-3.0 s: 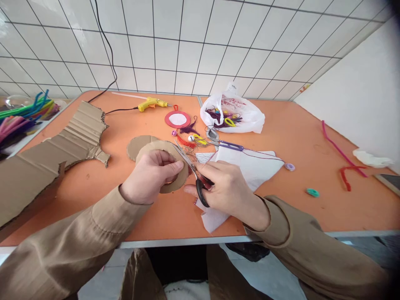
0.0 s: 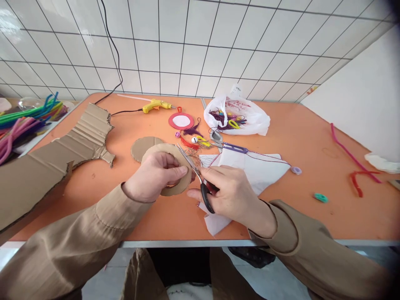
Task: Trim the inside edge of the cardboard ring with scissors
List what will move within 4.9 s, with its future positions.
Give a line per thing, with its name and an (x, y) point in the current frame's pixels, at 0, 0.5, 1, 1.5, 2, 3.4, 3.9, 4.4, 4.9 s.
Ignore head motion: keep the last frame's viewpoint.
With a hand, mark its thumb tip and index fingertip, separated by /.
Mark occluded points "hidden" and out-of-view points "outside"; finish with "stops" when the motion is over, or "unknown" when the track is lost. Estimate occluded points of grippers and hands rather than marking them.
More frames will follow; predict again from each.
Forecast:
cardboard ring: hidden hidden (167, 162) (168, 149) (172, 150) (170, 154) (168, 155) (167, 149) (167, 153)
black-handled scissors: (199, 177) (205, 166) (208, 168) (202, 171) (199, 175) (200, 172) (197, 173) stops
right hand: (186, 186)/(207, 190) (195, 185)/(197, 181) (191, 179)/(195, 172) (188, 181)/(195, 161) (185, 186)/(192, 166) (196, 175)/(196, 168) (189, 179)/(197, 174) (187, 180)/(192, 168) (187, 180)/(193, 168)

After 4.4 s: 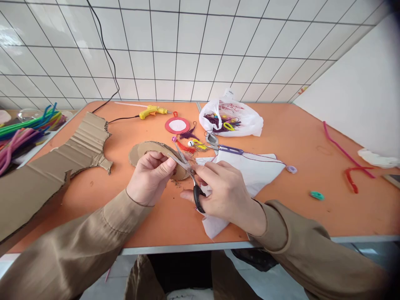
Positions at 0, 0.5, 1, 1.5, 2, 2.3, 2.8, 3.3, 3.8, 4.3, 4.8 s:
left hand: (179, 161)/(167, 160) (181, 160)/(170, 161) (182, 160)/(173, 162) (183, 161)/(170, 165) (178, 155)/(167, 161) (180, 157)/(171, 161) (180, 158)/(168, 160) (180, 159)/(170, 161) (187, 161)/(184, 163) (181, 157)/(172, 165) (185, 161)/(183, 161)
right hand: (183, 184)/(188, 172) (183, 184)/(189, 172) (187, 177)/(188, 167) (189, 178)/(189, 170) (183, 182)/(192, 179) (180, 185)/(193, 182) (180, 187)/(199, 190) (181, 184)/(194, 185) (180, 188)/(197, 187) (182, 184)/(195, 182) (181, 188)/(194, 183)

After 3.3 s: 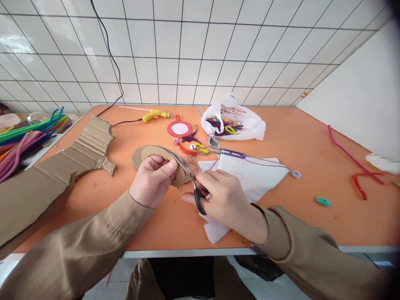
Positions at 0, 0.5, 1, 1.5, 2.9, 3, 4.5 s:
left hand: (182, 162)/(172, 165) (189, 165)/(186, 166) (183, 160)/(175, 169) (187, 164)/(185, 164) (186, 166)/(182, 168) (183, 165)/(178, 168) (190, 165)/(187, 170)

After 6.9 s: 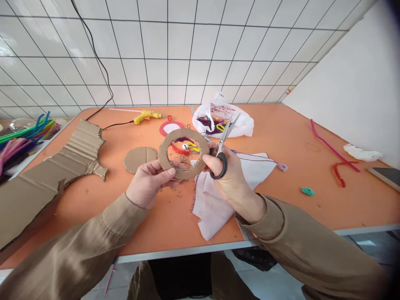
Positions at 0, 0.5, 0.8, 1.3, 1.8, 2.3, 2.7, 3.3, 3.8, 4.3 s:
cardboard ring: (184, 154) (185, 162) (184, 167) (180, 171) (179, 181) (182, 182) (180, 178) (177, 183) (184, 163) (171, 170)
black-handled scissors: (221, 148) (221, 147) (217, 149) (211, 155) (209, 159) (210, 160) (211, 157) (205, 160) (213, 162) (197, 176)
left hand: (183, 169)/(179, 166) (178, 169)/(175, 171) (172, 162)/(175, 168) (168, 160)/(167, 176) (176, 166)/(169, 185) (184, 171)/(176, 182) (181, 169)/(170, 182) (182, 172)/(175, 178) (178, 173)/(184, 171) (179, 171)/(176, 173)
right hand: (198, 155)/(203, 152) (201, 155)/(201, 154) (199, 157)/(201, 156) (197, 167)/(197, 171) (190, 175)/(194, 169) (194, 173)/(194, 167) (193, 170)/(194, 165) (190, 174)/(190, 170) (196, 165)/(198, 162) (175, 188)/(179, 183)

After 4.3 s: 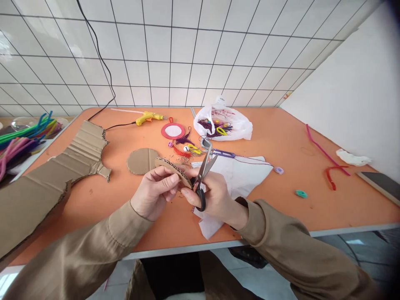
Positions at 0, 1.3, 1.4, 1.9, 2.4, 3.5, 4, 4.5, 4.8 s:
cardboard ring: (176, 172) (175, 171) (179, 166) (172, 174) (175, 162) (178, 160) (184, 162) (183, 157) (186, 153)
black-handled scissors: (200, 178) (204, 162) (209, 158) (200, 160) (208, 151) (178, 177) (180, 172) (191, 167) (193, 163)
left hand: (184, 175)/(180, 176) (181, 185)/(194, 184) (174, 177)/(188, 168) (166, 151)/(162, 168) (160, 153)/(164, 160) (157, 148)/(157, 160) (165, 150)/(159, 166) (165, 153)/(164, 161) (167, 158)/(164, 163)
right hand: (180, 189)/(183, 185) (188, 174)/(191, 170) (193, 169)/(195, 167) (190, 170)/(191, 173) (191, 161)/(191, 155) (168, 188)/(159, 166) (176, 181)/(172, 160) (189, 167)/(181, 157) (195, 162)/(186, 155)

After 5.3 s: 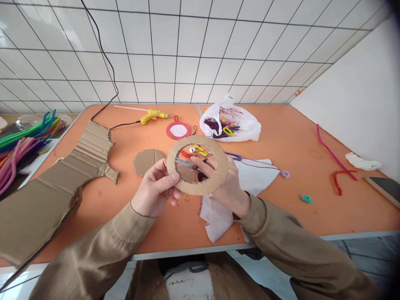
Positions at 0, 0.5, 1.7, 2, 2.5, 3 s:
cardboard ring: (197, 165) (190, 164) (195, 176) (188, 161) (188, 157) (189, 160)
black-handled scissors: (198, 169) (195, 173) (196, 175) (197, 175) (200, 170) (216, 159)
left hand: (186, 174)/(176, 173) (174, 163)/(171, 172) (171, 165)/(170, 173) (168, 161)/(165, 169) (169, 159)/(164, 165) (188, 172)/(179, 172)
right hand: (196, 166)/(188, 158) (196, 171)/(186, 167) unknown

